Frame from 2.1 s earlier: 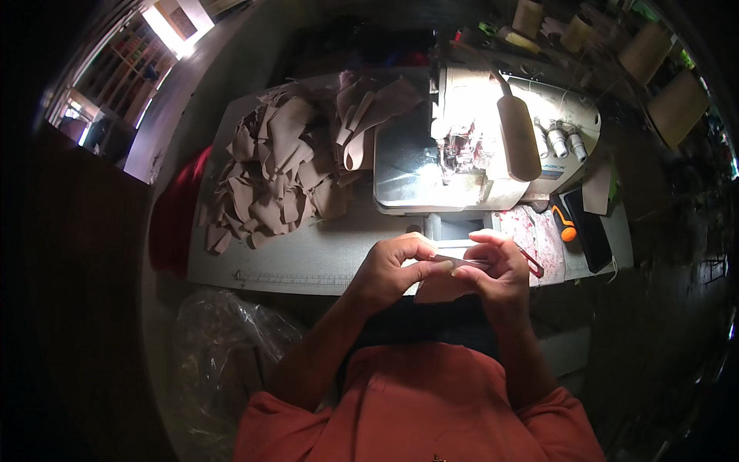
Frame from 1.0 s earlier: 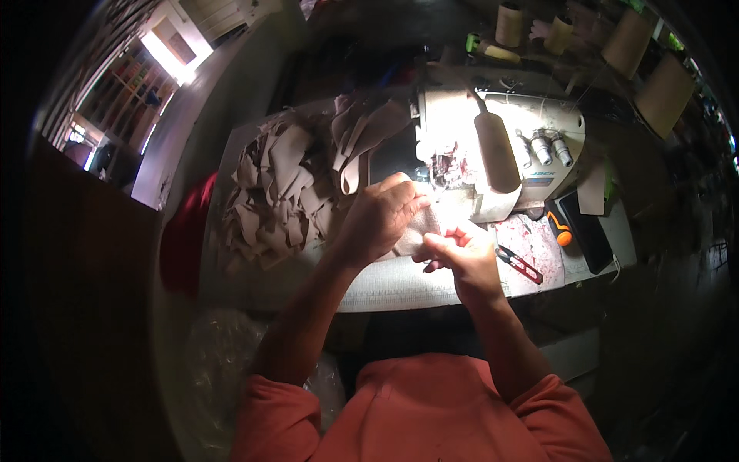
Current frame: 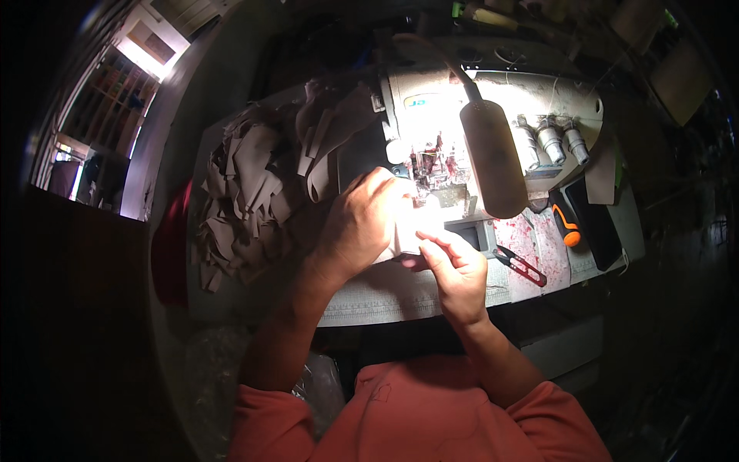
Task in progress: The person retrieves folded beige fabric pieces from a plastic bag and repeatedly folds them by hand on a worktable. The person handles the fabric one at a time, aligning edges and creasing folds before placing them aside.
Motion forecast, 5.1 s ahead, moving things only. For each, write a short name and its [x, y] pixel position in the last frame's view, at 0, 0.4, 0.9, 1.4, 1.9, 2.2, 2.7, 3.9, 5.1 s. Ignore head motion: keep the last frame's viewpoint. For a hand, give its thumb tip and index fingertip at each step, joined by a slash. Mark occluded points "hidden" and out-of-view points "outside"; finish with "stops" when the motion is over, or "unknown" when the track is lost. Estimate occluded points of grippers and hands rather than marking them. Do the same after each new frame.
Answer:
beige fabric strip: [409, 229] [400, 207] hidden hidden hidden hidden hidden hidden hidden
clear plastic bag of fabric: [225, 381] [225, 381] [225, 381] [225, 381] [225, 381] [225, 381] [225, 381] [270, 428] [279, 413]
left hand: [401, 204]/[404, 196] [393, 212]/[401, 190] [373, 164]/[372, 142] [404, 265]/[381, 213] [389, 240]/[388, 221] [161, 174]/[177, 163] [326, 318]/[325, 317] [355, 439]/[351, 434] [279, 431]/[277, 427]
right hand: [426, 247]/[417, 233] [423, 244]/[414, 227] [470, 276]/[464, 267] [462, 272]/[455, 264] [451, 276]/[444, 270] [448, 269]/[440, 265] [373, 356]/[361, 352] [302, 356]/[305, 347] [305, 390]/[308, 383]

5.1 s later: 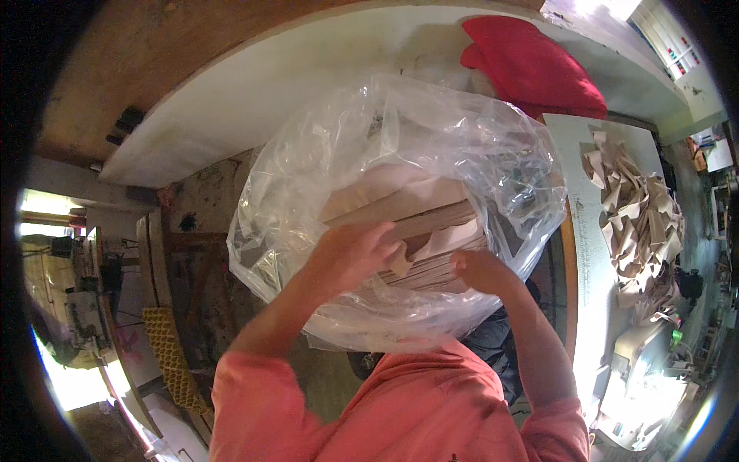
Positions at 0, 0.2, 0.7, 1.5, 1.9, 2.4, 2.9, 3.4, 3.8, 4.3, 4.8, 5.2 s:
clear plastic bag of fabric: [393, 214] [391, 208] [401, 216] [401, 216] [401, 216] [407, 219] [415, 223] [417, 226] [420, 230] [420, 233] [516, 282] [516, 282]
stack of beige fabric strips: [427, 273] [427, 273] [445, 262] [449, 271] [449, 272] [474, 278] [484, 292] [481, 296] [512, 305] [286, 307] [595, 361] hidden
left hand: [401, 241]/[393, 228] [438, 227]/[430, 219] [438, 298]/[431, 267] [446, 313]/[439, 274] [466, 293]/[461, 259] [468, 297]/[477, 251] [474, 299]/[469, 247] [464, 303]/[477, 263] [470, 301]/[473, 245] [203, 318]/[223, 265] unknown
right hand: [453, 261]/[454, 259] [454, 254]/[457, 253] [466, 267]/[469, 240] [467, 287]/[458, 253] [471, 293]/[472, 263] [486, 290]/[497, 271] [487, 342]/[491, 336] [488, 346]/[489, 341] [483, 345]/[484, 340] [461, 348]/[462, 337] [552, 438]/[647, 297] unknown

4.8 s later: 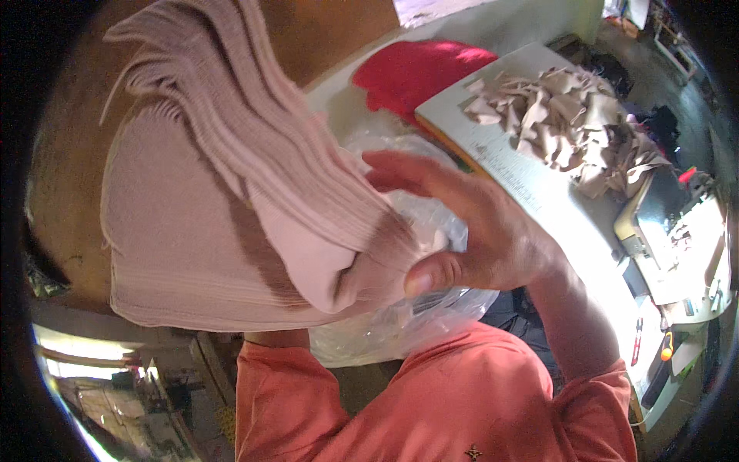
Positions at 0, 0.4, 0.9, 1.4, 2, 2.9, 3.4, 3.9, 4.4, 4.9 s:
clear plastic bag of fabric: [410, 300] [410, 300] [410, 300] [410, 300] [410, 300] [410, 300] [410, 300] [376, 248] [383, 211] [364, 226]
stack of beige fabric strips: [237, 196] [478, 112] [567, 122] [554, 113] [582, 91] [563, 225] [544, 213] [559, 211] [555, 202] [555, 202]
left hand: [211, 152]/[235, 123] [419, 51]/[454, 27] [566, 40]/[577, 19] [510, 198]/[516, 172] [476, 76]/[523, 58] [514, 195]/[554, 153] [496, 134]/[482, 125] [444, 318]/[435, 298] [330, 205]/[323, 189] [294, 189]/[265, 167]
right hand: [401, 296]/[380, 158] [610, 262]/[608, 53] unknown

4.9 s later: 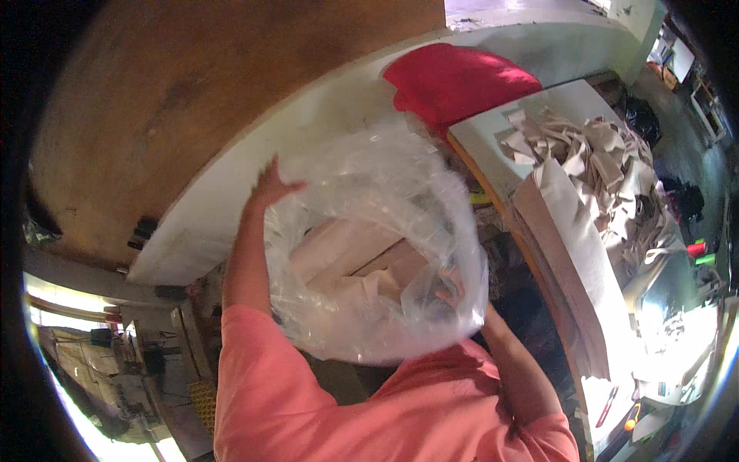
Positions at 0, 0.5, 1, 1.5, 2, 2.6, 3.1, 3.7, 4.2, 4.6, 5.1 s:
clear plastic bag of fabric: [375, 248] [378, 279] [364, 274] [398, 253] [433, 242] stops
stack of beige fabric strips: [572, 271] [572, 271] [572, 271] [572, 271] [589, 289] [588, 286] [598, 285] [613, 290] stops
small bunch of folded beige strips: [656, 231] [656, 231] [656, 231] [656, 231] [656, 231] [656, 231] [656, 231] [647, 212] [642, 184] hidden hidden
left hand: [307, 185]/[281, 154] [372, 311]/[373, 294] [327, 285]/[329, 278] [325, 231]/[317, 204] [603, 322]/[625, 296] [602, 240]/[616, 220] unknown
right hand: [441, 296]/[444, 271] [423, 321]/[421, 294] [370, 357]/[355, 337] [448, 302]/[450, 289] [578, 401]/[593, 393] [575, 355]/[611, 348] [578, 382]/[609, 374] [592, 373]/[596, 369] stops

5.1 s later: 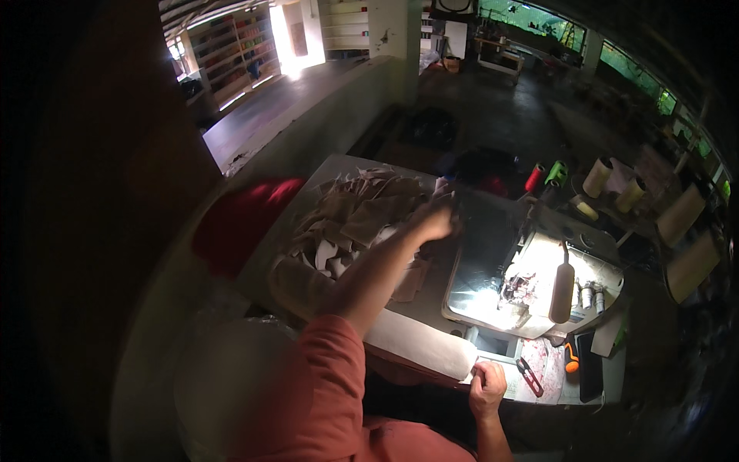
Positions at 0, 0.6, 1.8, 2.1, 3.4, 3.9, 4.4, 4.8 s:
small beige fabric scrap: [442, 187] [442, 187] [427, 191] [381, 128] [448, 344] [442, 333] hidden hidden
beige fabric strip: hidden hidden hidden hidden [364, 314] [371, 316] [368, 318] [398, 326]
left hand: [437, 222]/[435, 213] [386, 270]/[405, 222] [428, 188]/[431, 178] [362, 140]/[367, 129] [432, 341]/[440, 337] [435, 338]/[436, 339] [379, 349]/[400, 339] [320, 267]/[324, 242]
right hand: [475, 370]/[472, 365] [479, 373]/[476, 368] [474, 379]/[473, 372] [479, 375]/[476, 370] [459, 347]/[458, 350] [469, 354]/[471, 360] [462, 326]/[452, 317] [497, 350]/[484, 346]

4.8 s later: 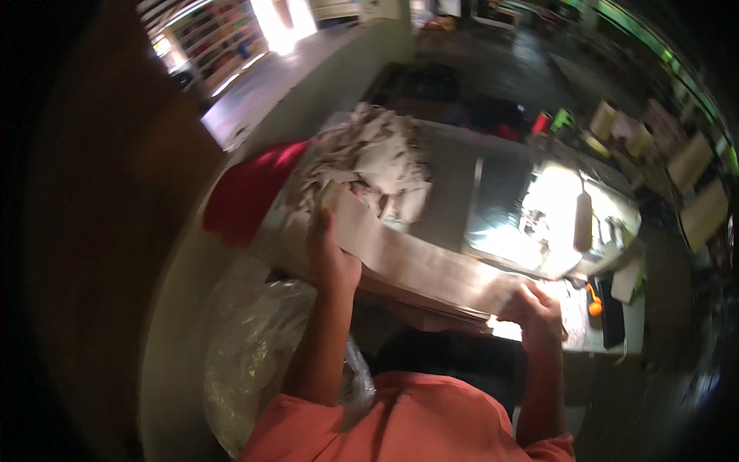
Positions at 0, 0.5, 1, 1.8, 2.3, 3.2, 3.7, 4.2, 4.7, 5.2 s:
beige fabric strip: [421, 268] [499, 298] [485, 291] [487, 275] [488, 262] hidden hidden hidden hidden hidden
beige fabric strip: hidden hidden hidden hidden hidden [405, 261] [410, 263] [424, 262] [486, 301] [486, 266]
left hand: [338, 212]/[341, 189] [522, 299]/[509, 260] [507, 267]/[501, 268] [498, 256]/[505, 252] [502, 235]/[506, 230] [480, 262]/[474, 255] [476, 298]/[473, 291] [386, 243]/[380, 208] [516, 292]/[510, 271] [509, 242]/[507, 240]
right hand: [522, 287]/[509, 285] [520, 299]/[510, 291] [512, 302]/[510, 296] [502, 287]/[509, 275] [508, 272]/[506, 261] [523, 311]/[520, 302] [493, 291]/[499, 285] [513, 285]/[500, 284] [510, 301]/[505, 298] [511, 274]/[507, 273]

